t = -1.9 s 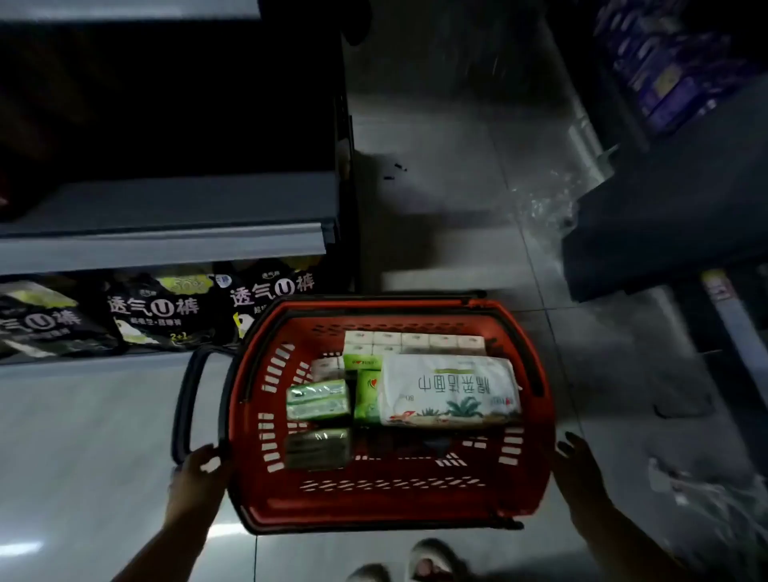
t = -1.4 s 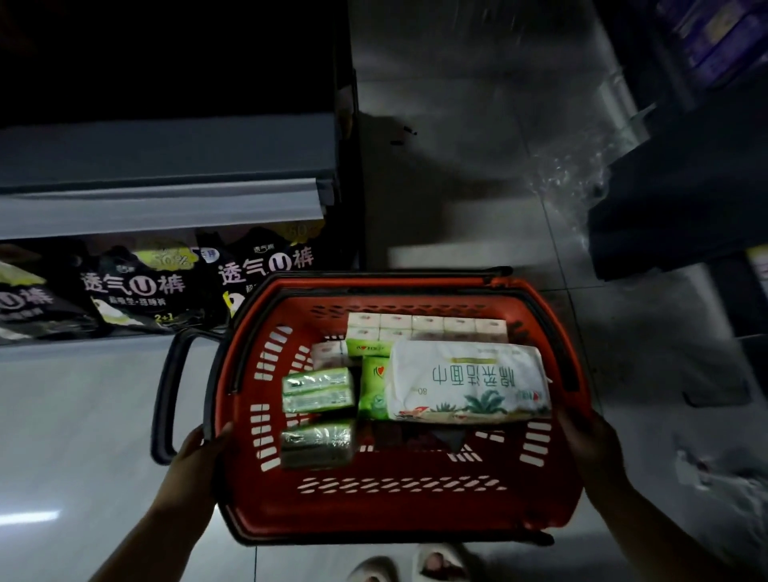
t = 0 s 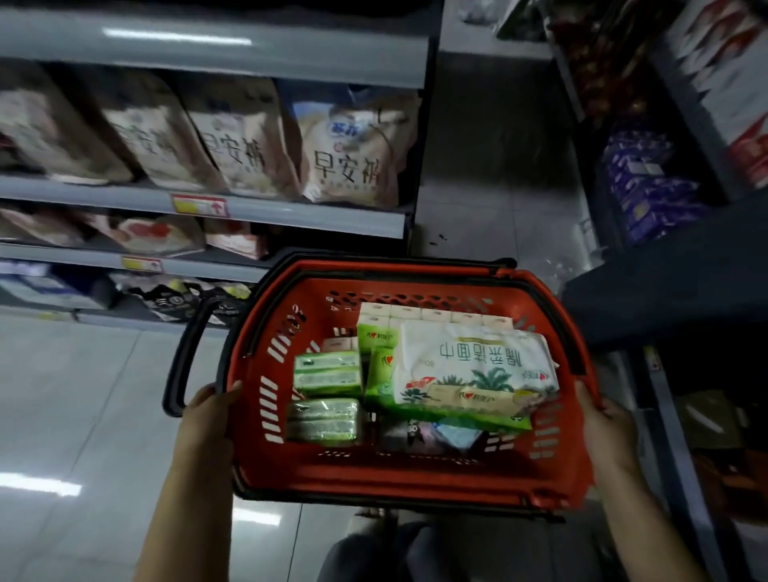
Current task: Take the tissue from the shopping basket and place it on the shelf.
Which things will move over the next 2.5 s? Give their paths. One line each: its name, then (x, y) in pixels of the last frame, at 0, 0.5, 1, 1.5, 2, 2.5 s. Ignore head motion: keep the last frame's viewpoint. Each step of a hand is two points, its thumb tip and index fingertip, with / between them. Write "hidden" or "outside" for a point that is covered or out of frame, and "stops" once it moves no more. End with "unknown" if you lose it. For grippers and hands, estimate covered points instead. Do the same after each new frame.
red shopping basket: (406, 384) (387, 372) (254, 367) (93, 359) outside outside
left hand: (243, 382)/(241, 381) (135, 380)/(141, 370) outside outside unknown
right hand: (573, 382)/(562, 405) (621, 365)/(602, 375) (458, 349)/(452, 365) (264, 335)/(266, 354) (69, 309)/(83, 330) outside

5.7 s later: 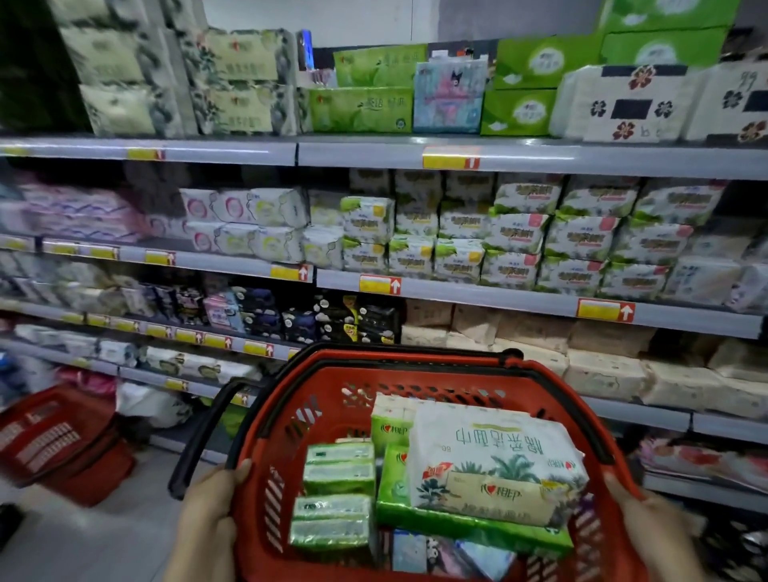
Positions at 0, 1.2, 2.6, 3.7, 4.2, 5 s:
red shopping basket: (432, 482) (184, 440) (300, 504) (294, 480) stops
white leaf-print tissue pack: (496, 463) (496, 463) (496, 463) (496, 463) (395, 476) (325, 484)
left hand: (256, 460)/(256, 463) (118, 425)/(123, 425) (251, 492)/(253, 489) unknown
right hand: (603, 472)/(602, 504) (346, 472)/(338, 492) (377, 524)/(377, 539) unknown

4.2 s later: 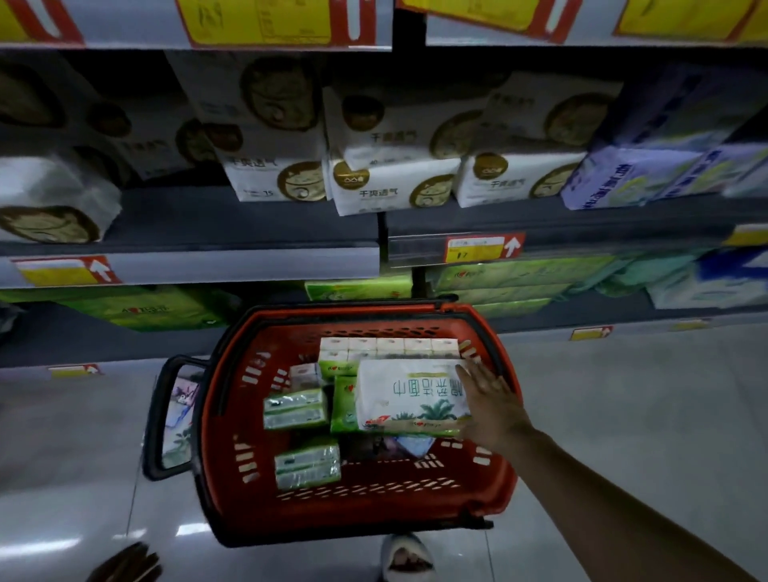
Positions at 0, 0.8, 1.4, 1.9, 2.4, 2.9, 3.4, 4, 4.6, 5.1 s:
white leaf-print tissue pack: (418, 403) (403, 385) (378, 389) (372, 373) hidden hidden hidden hidden hidden hidden

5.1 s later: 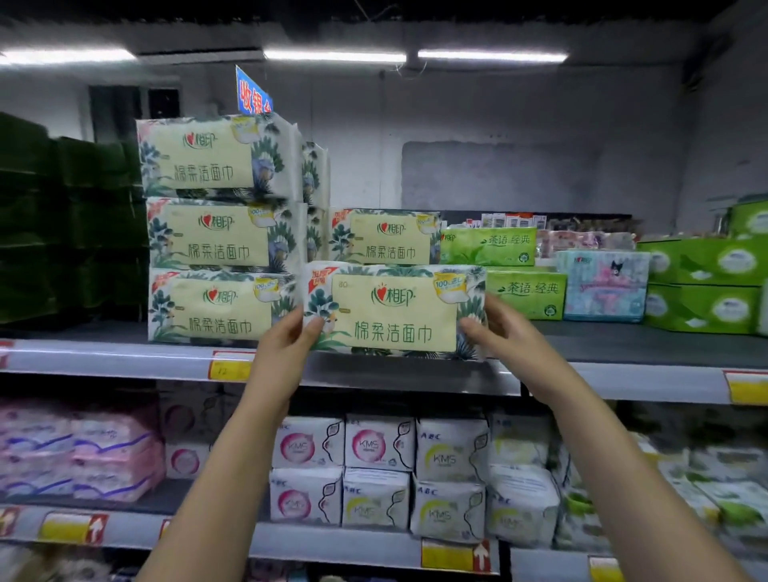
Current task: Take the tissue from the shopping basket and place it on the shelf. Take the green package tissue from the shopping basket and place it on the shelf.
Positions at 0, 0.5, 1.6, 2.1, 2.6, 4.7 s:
white leaf-print tissue pack: (395, 310) (381, 308) (376, 314) stops
left hand: (320, 316)/(323, 311) (320, 311)/(304, 308) (318, 360)/(317, 342) (359, 512)/(374, 505) outside unknown
right hand: (454, 316)/(459, 296) (431, 316)/(448, 289) (475, 354)/(475, 330) (592, 529)/(576, 529) outside unknown

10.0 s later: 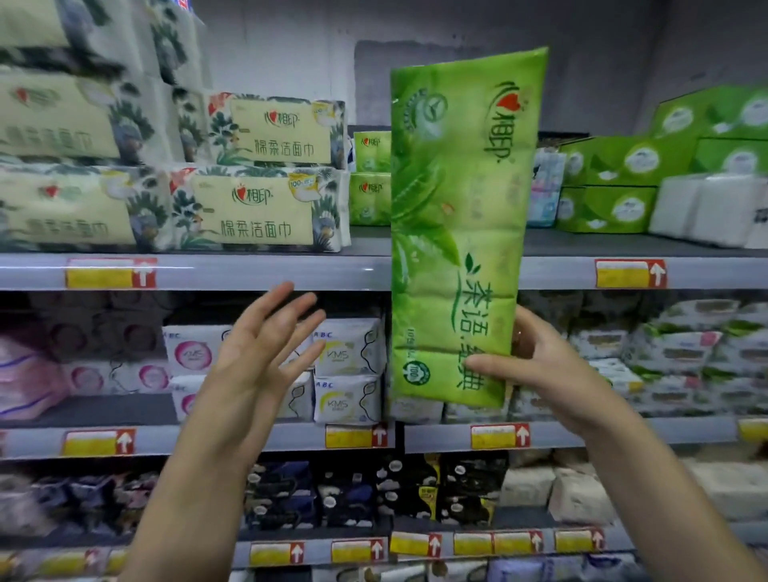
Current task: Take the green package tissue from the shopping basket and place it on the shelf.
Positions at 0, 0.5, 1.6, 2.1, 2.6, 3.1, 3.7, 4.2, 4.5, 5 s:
long green tissue pack: (462, 228) (413, 275) (465, 272) (498, 188) (472, 113) (442, 153) (420, 195) stops
left hand: (296, 320)/(297, 283) (287, 276)/(295, 258) (365, 289)/(342, 280) (387, 216)/(367, 187) (376, 135)/(372, 127) (359, 159)/(357, 162) (348, 163)/(351, 169) (357, 172)/(361, 173) (359, 116)/(357, 134) (387, 112)/(395, 122)
right hand: (468, 363)/(465, 311) (529, 338)/(504, 293) (600, 295)/(577, 268) (617, 207)/(593, 197) (550, 124)/(557, 111) (501, 169)/(503, 158) (473, 211)/(477, 203) (471, 206)/(475, 207) (488, 175)/(487, 181) (567, 131)/(557, 135)

